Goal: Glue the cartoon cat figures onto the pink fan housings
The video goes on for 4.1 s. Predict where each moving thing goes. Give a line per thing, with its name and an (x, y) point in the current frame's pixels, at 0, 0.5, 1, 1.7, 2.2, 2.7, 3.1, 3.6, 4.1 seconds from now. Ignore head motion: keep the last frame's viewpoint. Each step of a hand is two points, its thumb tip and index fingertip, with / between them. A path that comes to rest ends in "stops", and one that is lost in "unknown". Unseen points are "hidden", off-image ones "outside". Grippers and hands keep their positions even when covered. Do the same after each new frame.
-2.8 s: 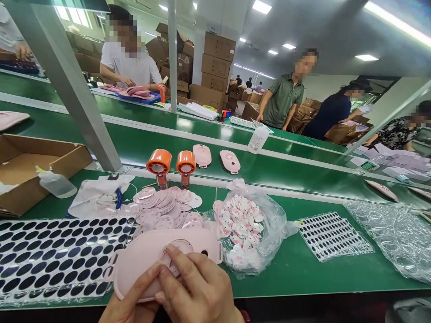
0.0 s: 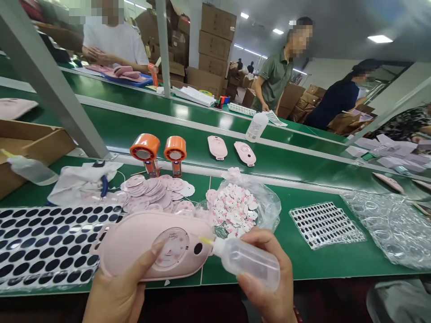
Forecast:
pink fan housing: (155, 246) (137, 257) (142, 250) (175, 248) (171, 242) (166, 237) (164, 244) (163, 248) (166, 246)
clear glue bottle with yellow nozzle: (246, 261) (206, 273) (211, 265) (300, 217) (280, 216) stops
white cartoon cat figure: hidden hidden hidden hidden hidden (212, 229) (172, 247) (171, 250) (175, 251)
left hand: (172, 242)/(148, 223) (151, 256)/(126, 238) (161, 249)/(142, 241) (169, 234)/(160, 220) unknown
right hand: (235, 268)/(239, 247) (194, 274)/(196, 265) (200, 265)/(200, 259) (287, 214)/(298, 212) (257, 220)/(258, 216) (216, 223)/(209, 221) (178, 250)/(173, 238) (177, 259)/(172, 241) (184, 237)/(194, 216)

